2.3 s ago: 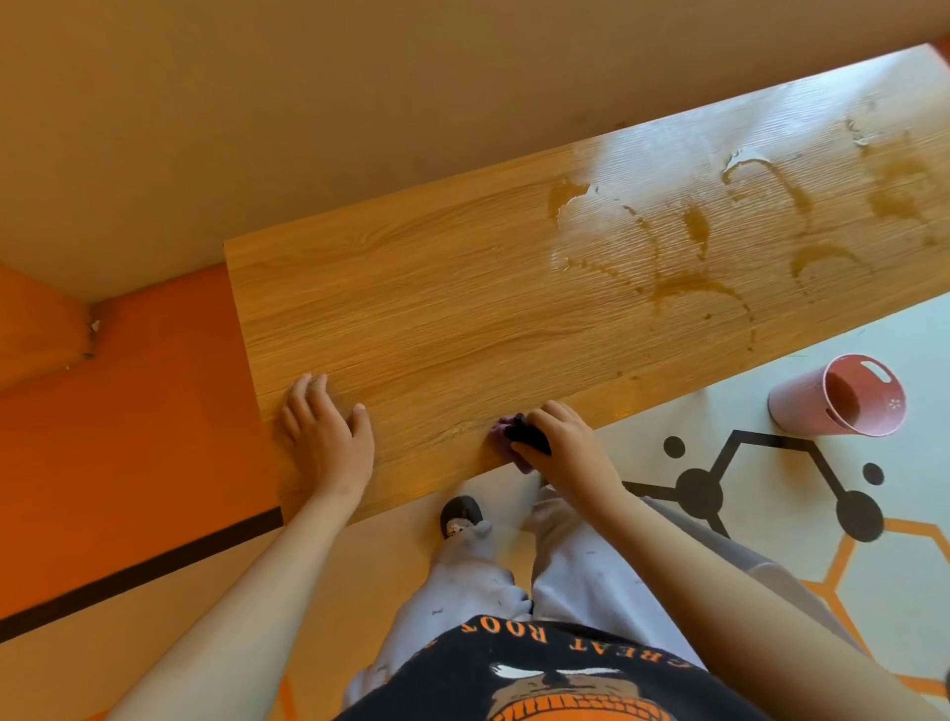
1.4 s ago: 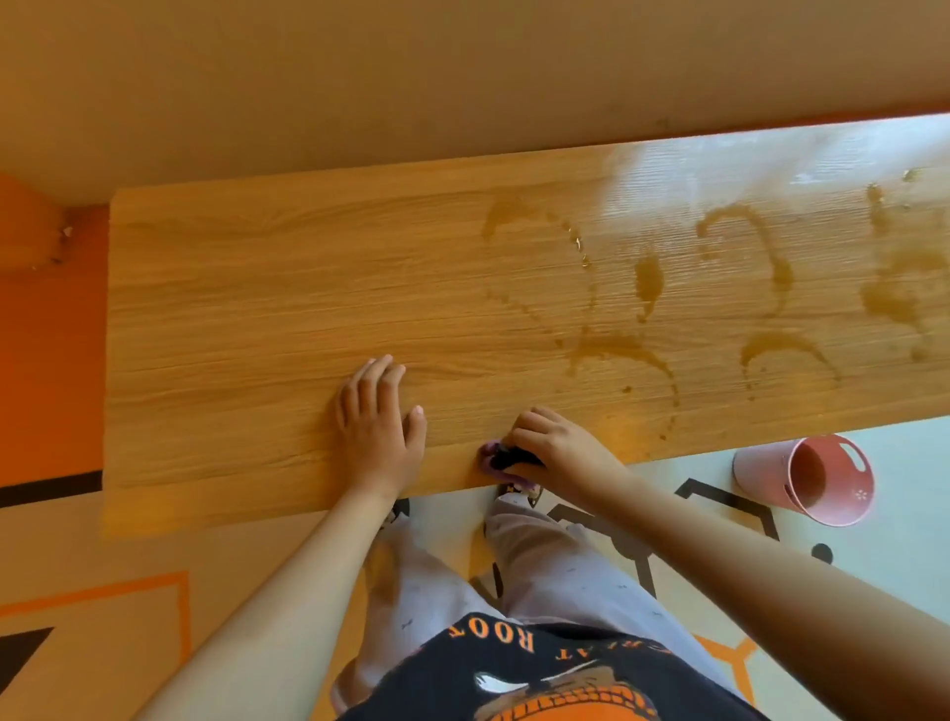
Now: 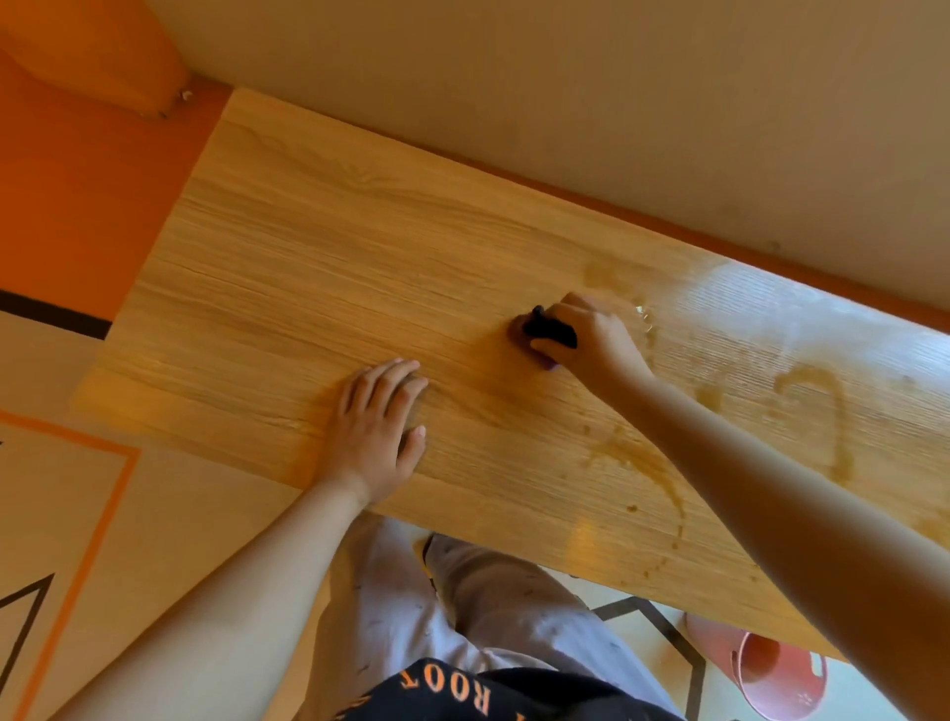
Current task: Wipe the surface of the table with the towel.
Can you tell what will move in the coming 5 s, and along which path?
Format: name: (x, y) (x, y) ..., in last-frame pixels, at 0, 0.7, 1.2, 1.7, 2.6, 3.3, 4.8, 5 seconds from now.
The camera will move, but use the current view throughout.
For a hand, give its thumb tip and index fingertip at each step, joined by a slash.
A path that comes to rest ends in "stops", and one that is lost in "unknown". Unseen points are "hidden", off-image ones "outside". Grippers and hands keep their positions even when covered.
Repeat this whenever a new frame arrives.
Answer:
purple wiping pad with black handle: (540, 333) (575, 201) (567, 311) (607, 244) (602, 250) (598, 370) (542, 539) (479, 523)
right hand: (542, 340)/(545, 321) (580, 202)/(586, 188) (572, 318)/(571, 301) (609, 245)/(614, 232) (604, 252)/(609, 237) (599, 377)/(605, 363) (535, 548)/(541, 551) (471, 530)/(485, 527)

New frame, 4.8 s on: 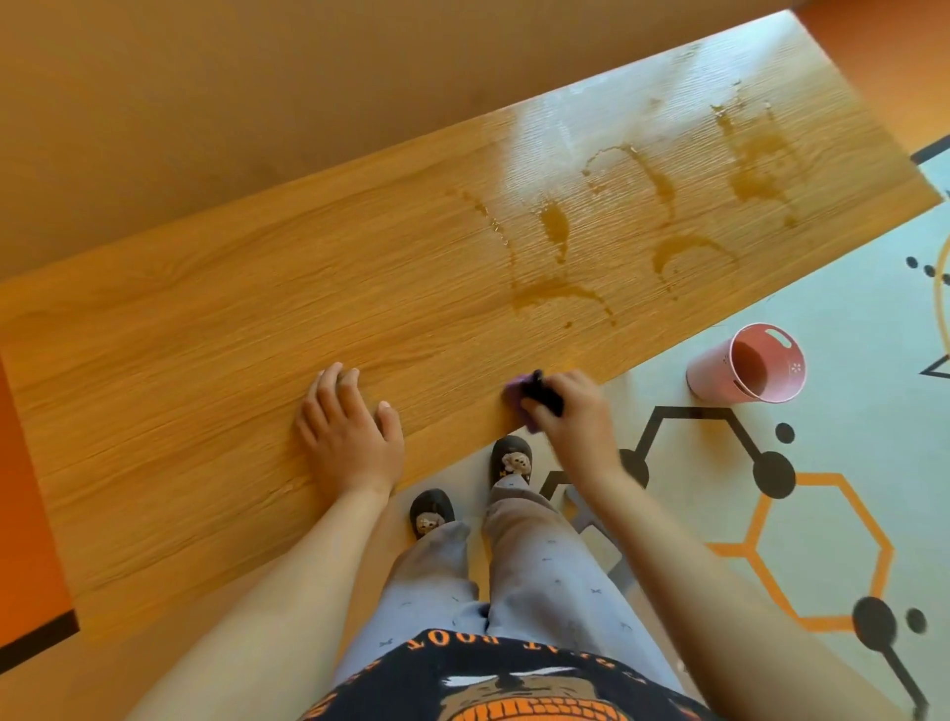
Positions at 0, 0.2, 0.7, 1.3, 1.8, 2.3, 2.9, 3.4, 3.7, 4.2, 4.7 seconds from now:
purple wiping pad with black handle: (530, 397) (481, 426) (651, 323) (612, 298) (498, 332) (621, 234) (582, 210) (481, 255) (563, 189) (455, 226) (563, 142)
left hand: (380, 408)/(350, 379) (381, 407)/(352, 380) (378, 408)/(350, 382) (428, 327)/(407, 303) stops
right hand: (531, 406)/(537, 405) (480, 435)/(488, 425) (648, 323)/(654, 321) (613, 302)/(615, 290) (500, 336)/(506, 327) (616, 236)/(621, 233) (578, 217)/(587, 218) (477, 258)/(491, 246) (559, 196)/(577, 190) (454, 230)/(471, 220) (561, 140)/(576, 137)

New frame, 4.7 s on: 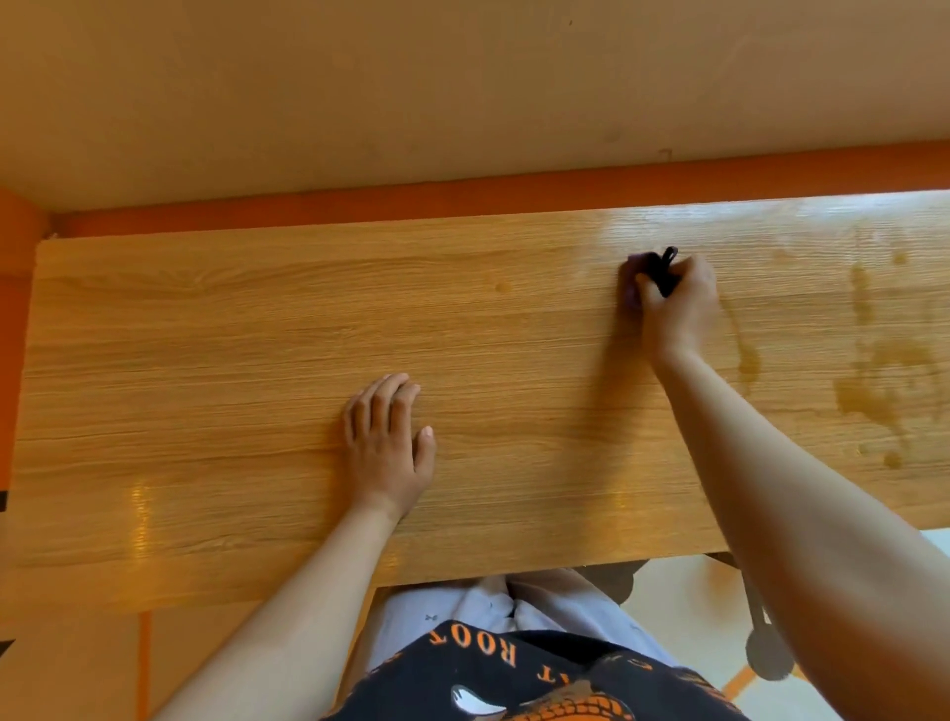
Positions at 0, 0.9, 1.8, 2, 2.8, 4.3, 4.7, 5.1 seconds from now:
purple wiping pad with black handle: (649, 277) (626, 245) (663, 207) (680, 208) (658, 381) (671, 421) (709, 530) (706, 476)
left hand: (425, 428)/(413, 390) (424, 427)/(413, 390) (424, 425)/(411, 387) (425, 426)/(412, 388) (424, 427)/(411, 389) (558, 467)/(549, 424) (584, 477)/(573, 435) (583, 480)/(572, 435)
right hand: (647, 275)/(666, 276) (628, 243)/(645, 243) (669, 207)/(688, 202) (686, 208)/(701, 199) (667, 390)/(662, 367) (678, 430)/(675, 405) (709, 538)/(708, 525) (704, 484)/(714, 472)

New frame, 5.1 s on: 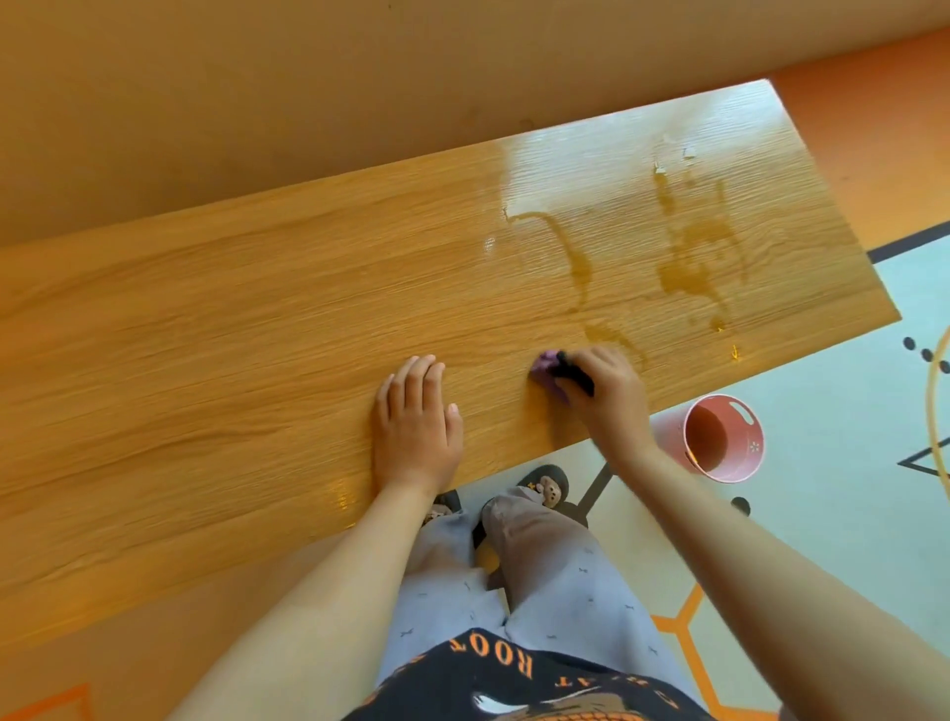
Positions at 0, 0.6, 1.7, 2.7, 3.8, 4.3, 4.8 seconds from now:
purple wiping pad with black handle: (560, 373) (687, 379) (546, 356) (606, 270) (520, 229) (582, 170) (462, 206)
right hand: (559, 381)/(565, 368) (686, 381)/(695, 380) (543, 360)/(550, 354) (606, 273)/(614, 270) (520, 234)/(529, 232) (579, 170)/(585, 170) (461, 210)/(469, 207)

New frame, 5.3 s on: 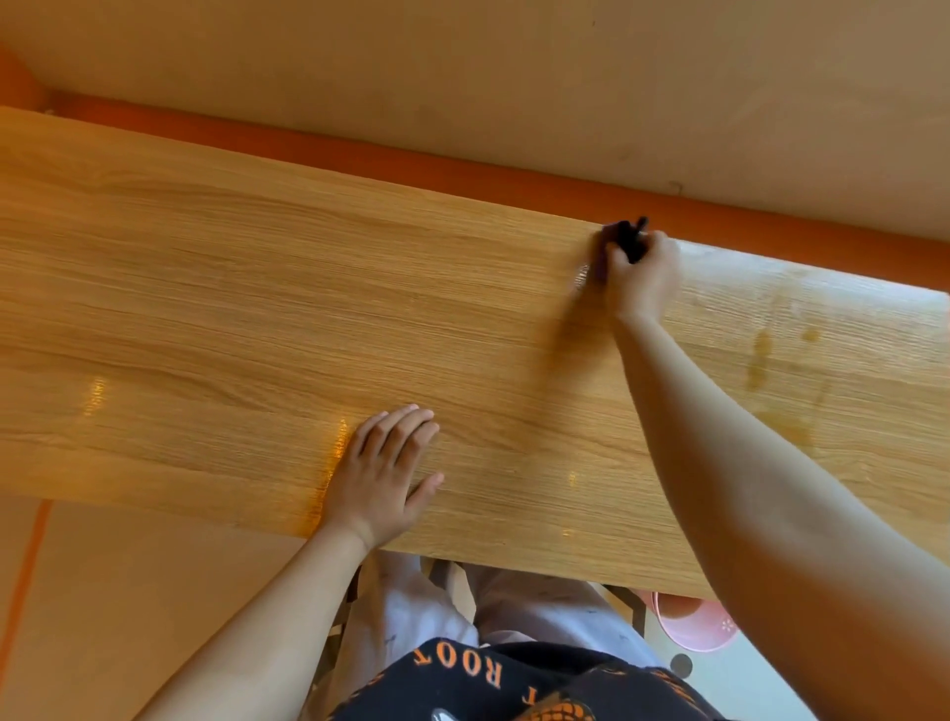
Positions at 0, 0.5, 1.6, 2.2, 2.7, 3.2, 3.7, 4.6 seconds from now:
purple wiping pad with black handle: (620, 247) (685, 244) (793, 282) (678, 282) (742, 264) (693, 448) (697, 412) (680, 527)
left hand: (438, 471)/(430, 424) (437, 472)/(432, 425) (551, 425)/(538, 392) stops
right hand: (617, 241)/(627, 243) (689, 241)/(701, 240) (793, 286)/(800, 284) (680, 288)/(682, 277) (747, 268)/(753, 257) (694, 462)/(692, 443) (693, 422)/(700, 412) (676, 535)/(685, 527)

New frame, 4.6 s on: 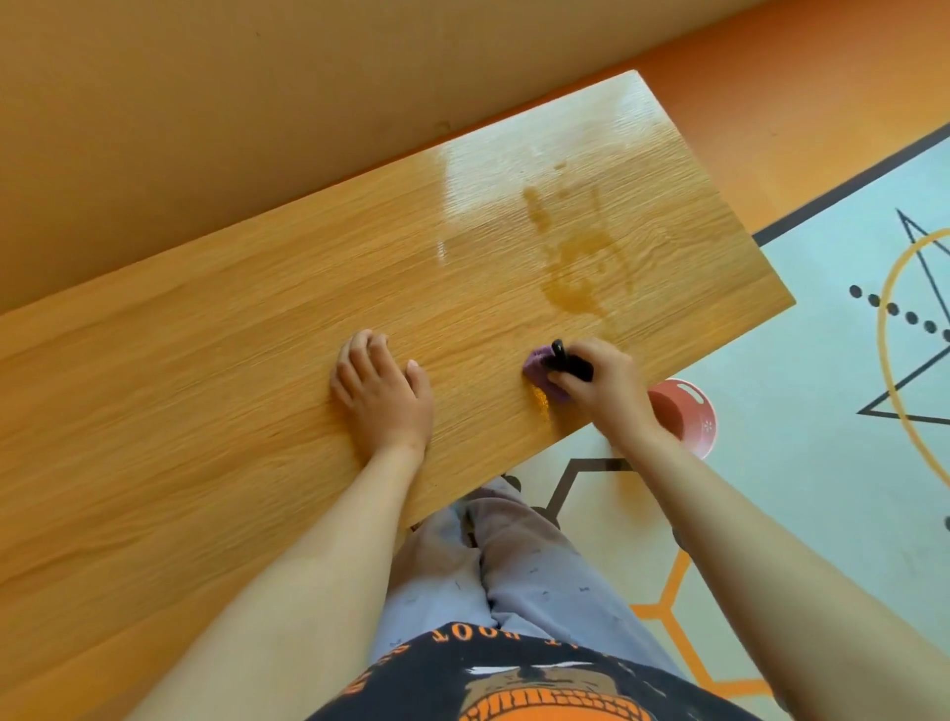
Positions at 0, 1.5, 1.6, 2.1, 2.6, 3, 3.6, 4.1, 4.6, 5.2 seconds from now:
purple wiping pad with black handle: (555, 367) (680, 295) (662, 303) (584, 280) (535, 318) (631, 219) (514, 224) (569, 207) (587, 136) (487, 148)
right hand: (556, 375)/(559, 365) (677, 295)/(687, 297) (659, 302)/(671, 308) (584, 284)/(588, 277) (533, 324)/(540, 317) (629, 222)/(638, 220) (518, 230)/(523, 224) (565, 213)/(573, 211) (585, 135)/(593, 132) (487, 148)/(491, 145)

